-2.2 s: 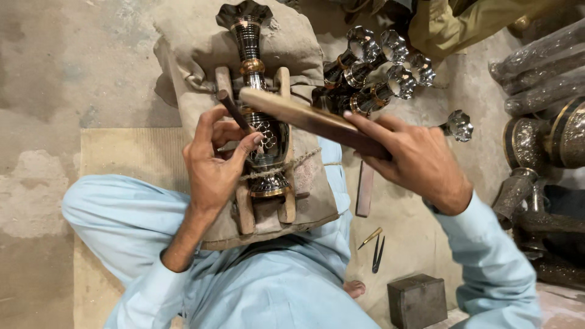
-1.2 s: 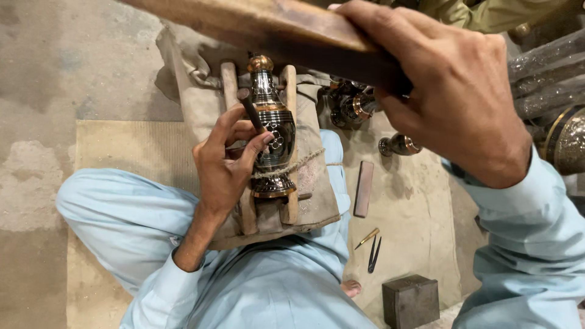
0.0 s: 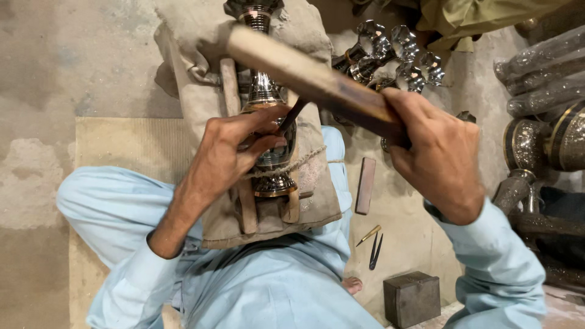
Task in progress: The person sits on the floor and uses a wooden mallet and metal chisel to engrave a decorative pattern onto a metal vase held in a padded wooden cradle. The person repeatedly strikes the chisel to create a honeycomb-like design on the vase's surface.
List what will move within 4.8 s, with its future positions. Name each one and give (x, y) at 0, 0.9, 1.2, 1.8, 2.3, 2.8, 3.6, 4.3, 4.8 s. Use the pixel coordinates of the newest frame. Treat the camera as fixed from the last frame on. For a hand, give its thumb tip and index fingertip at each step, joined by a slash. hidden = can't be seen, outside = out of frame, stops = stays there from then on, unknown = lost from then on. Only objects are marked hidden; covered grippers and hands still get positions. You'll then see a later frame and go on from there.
flat wooden mallet: (338, 94) (366, 135) (364, 133) (353, 110) (277, 53) (213, 68) (368, 88) (370, 151) (381, 141)
dark metal chisel: (290, 119) (310, 141) (311, 141) (227, 116) (225, 124) (214, 129) (294, 125) (302, 143) (302, 139)
left hand: (281, 139)/(289, 106) (284, 154)/(313, 131) (279, 145)/(313, 132) (252, 135)/(224, 107) (249, 137)/(219, 114) (243, 138)/(211, 121) (276, 143)/(297, 114) (275, 151)/(305, 134) (274, 147)/(306, 127)
right hand: (389, 135)/(391, 93) (385, 167)/(397, 141) (380, 164)/(392, 142) (376, 122)/(354, 85) (315, 51)/(247, 17) (262, 62)/(196, 26) (377, 142)/(384, 112) (360, 169)/(372, 153) (361, 165)/(382, 147)

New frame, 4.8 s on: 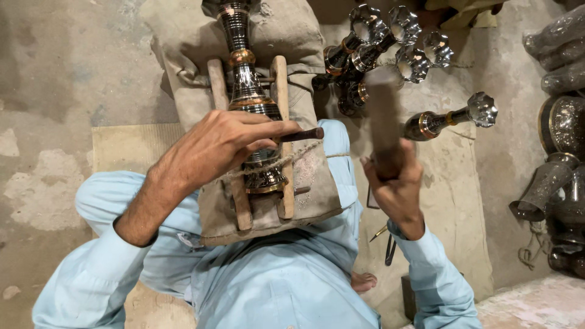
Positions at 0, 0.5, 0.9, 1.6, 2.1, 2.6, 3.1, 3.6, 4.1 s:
flat wooden mallet: (387, 133) (376, 125) (363, 127) (289, 57) (282, 56) (290, 54) (321, 71) (336, 109) (348, 129)
dark metal chisel: (295, 136) (296, 128) (271, 118) (220, 125) (228, 120) (237, 112) (248, 122) (268, 123) (291, 128)
left hand: (269, 147)/(298, 124) (273, 143)/(292, 117) (265, 140)/(270, 108) (246, 135)/(214, 119) (249, 133)/(221, 111) (249, 134)/(229, 105) (253, 139)/(244, 105) (260, 141)/(263, 108) (267, 149)/(288, 120)
right hand: (368, 159)/(387, 139) (379, 155)/(389, 127) (387, 154)/(388, 120) (353, 77)/(326, 28) (338, 58)/(290, 17) (358, 87)/(320, 29) (376, 110)/(355, 55) (378, 125)/(364, 86) (377, 156)/(382, 126)

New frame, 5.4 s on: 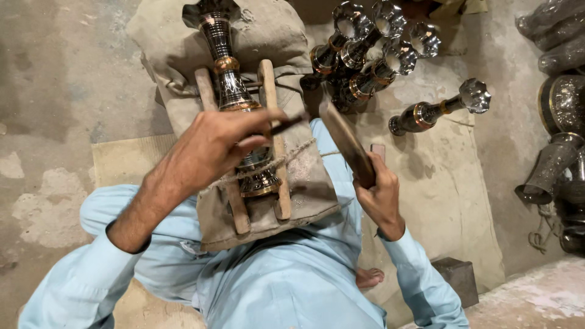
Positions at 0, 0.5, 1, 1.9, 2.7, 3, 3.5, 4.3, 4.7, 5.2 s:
flat wooden mallet: (351, 148) (342, 157) (361, 136) (349, 98) (296, 84) (245, 75) (249, 64) (316, 98) (356, 99) (340, 137)
dark metal chisel: (285, 124) (290, 134) (287, 132) (249, 121) (216, 145) (208, 139) (217, 132) (248, 126) (269, 130) (282, 138)
left hand: (261, 141)/(285, 116) (265, 147)/(291, 121) (256, 145)/(283, 120) (245, 138)/(240, 108) (235, 147)/(200, 135) (236, 146)/(202, 133) (238, 146)/(206, 124) (246, 148)/(240, 114) (254, 154)/(264, 119) (257, 160)/(278, 129)
right hand: (359, 175)/(363, 152) (351, 176)/(350, 140) (368, 159)/(381, 125) (384, 113)/(362, 66) (315, 87)/(276, 53) (292, 82)/(240, 41) (312, 96)/(279, 40) (344, 108)/(337, 66) (366, 138)/(375, 91) (359, 158)/(367, 126)

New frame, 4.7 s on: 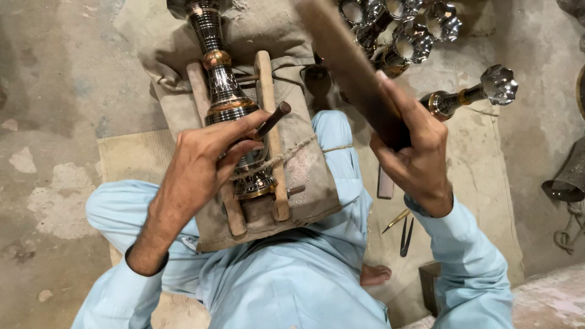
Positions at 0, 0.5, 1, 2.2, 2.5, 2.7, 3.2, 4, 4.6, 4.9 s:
flat wooden mallet: (366, 87) (349, 128) (366, 154) (374, 168) (345, 165) (347, 163) (390, 143) (369, 91) (357, 95) (353, 118)
dark metal chisel: (271, 122) (286, 130) (293, 143) (294, 156) (290, 155) (292, 156) (255, 112) (251, 111) (250, 113) (263, 120)
left hand: (256, 147)/(265, 111) (260, 153)/(281, 121) (248, 153)/(289, 134) (255, 154)/(291, 142) (256, 158)/(290, 144) (254, 157)/(287, 145) (243, 136)/(251, 97) (242, 136)/(246, 97) (243, 138)/(246, 98) (247, 142)/(262, 107)
right hand: (378, 129)/(386, 77) (371, 151)/(379, 116) (361, 173)/(372, 145) (354, 170)/(368, 155) (356, 170)/(364, 154) (357, 169)/(362, 147) (324, 172)/(335, 152) (388, 120)/(379, 73) (386, 123)/(372, 79) (383, 130)/(369, 93)

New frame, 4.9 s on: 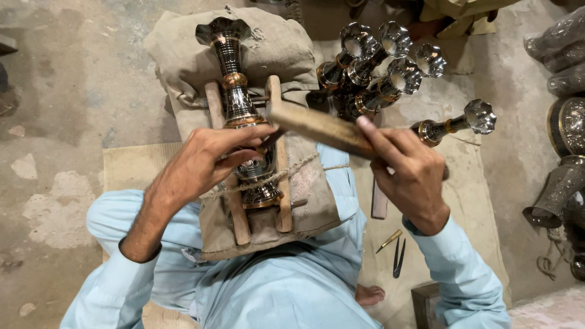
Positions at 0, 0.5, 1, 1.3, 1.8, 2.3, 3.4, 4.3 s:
flat wooden mallet: (352, 139) (358, 137) (348, 124) (292, 106) (289, 111) (354, 127) (369, 98) (320, 55)
dark metal chisel: (271, 138) (269, 141) (201, 113) (207, 127) (212, 131) (196, 124) (267, 127) (244, 119)
left hand: (256, 157)/(271, 126) (255, 157)/(270, 127) (218, 140)/(201, 103) (214, 151)/(204, 116) (219, 158)/(217, 126) (216, 147)/(197, 116) (262, 141)/(269, 109) (252, 137)/(238, 111)
right hand: (378, 150)/(367, 117) (382, 143)/(375, 113) (344, 160)/(341, 121) (293, 139)/(276, 98) (291, 152)/(274, 100) (323, 161)/(322, 133) (402, 111)/(382, 66) (344, 59)/(293, 20)

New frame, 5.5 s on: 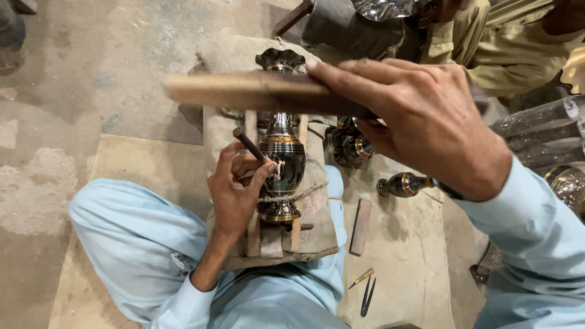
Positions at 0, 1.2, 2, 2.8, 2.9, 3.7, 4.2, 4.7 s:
flat wooden mallet: (320, 95) (360, 135) (375, 136) (378, 166) (365, 174) (376, 169) (385, 132) (368, 103)
dark metal chisel: (253, 149) (277, 155) (287, 156) (291, 158) (297, 159) (288, 153) (284, 148) (269, 147)
left hand: (270, 164)/(250, 142) (279, 171)/(272, 142) (281, 175)/(285, 143) (280, 172)/(292, 142) (283, 174)/(300, 146) (282, 172)/(292, 143) (282, 168)/(282, 136) (276, 166)/(263, 139)
right hand: (359, 104)/(321, 76) (379, 147)/(365, 109) (397, 175)/(400, 119) (389, 193)/(390, 150) (385, 197)/(378, 160) (390, 190)/(389, 152) (407, 144)/(397, 105) (385, 125)/(358, 77)

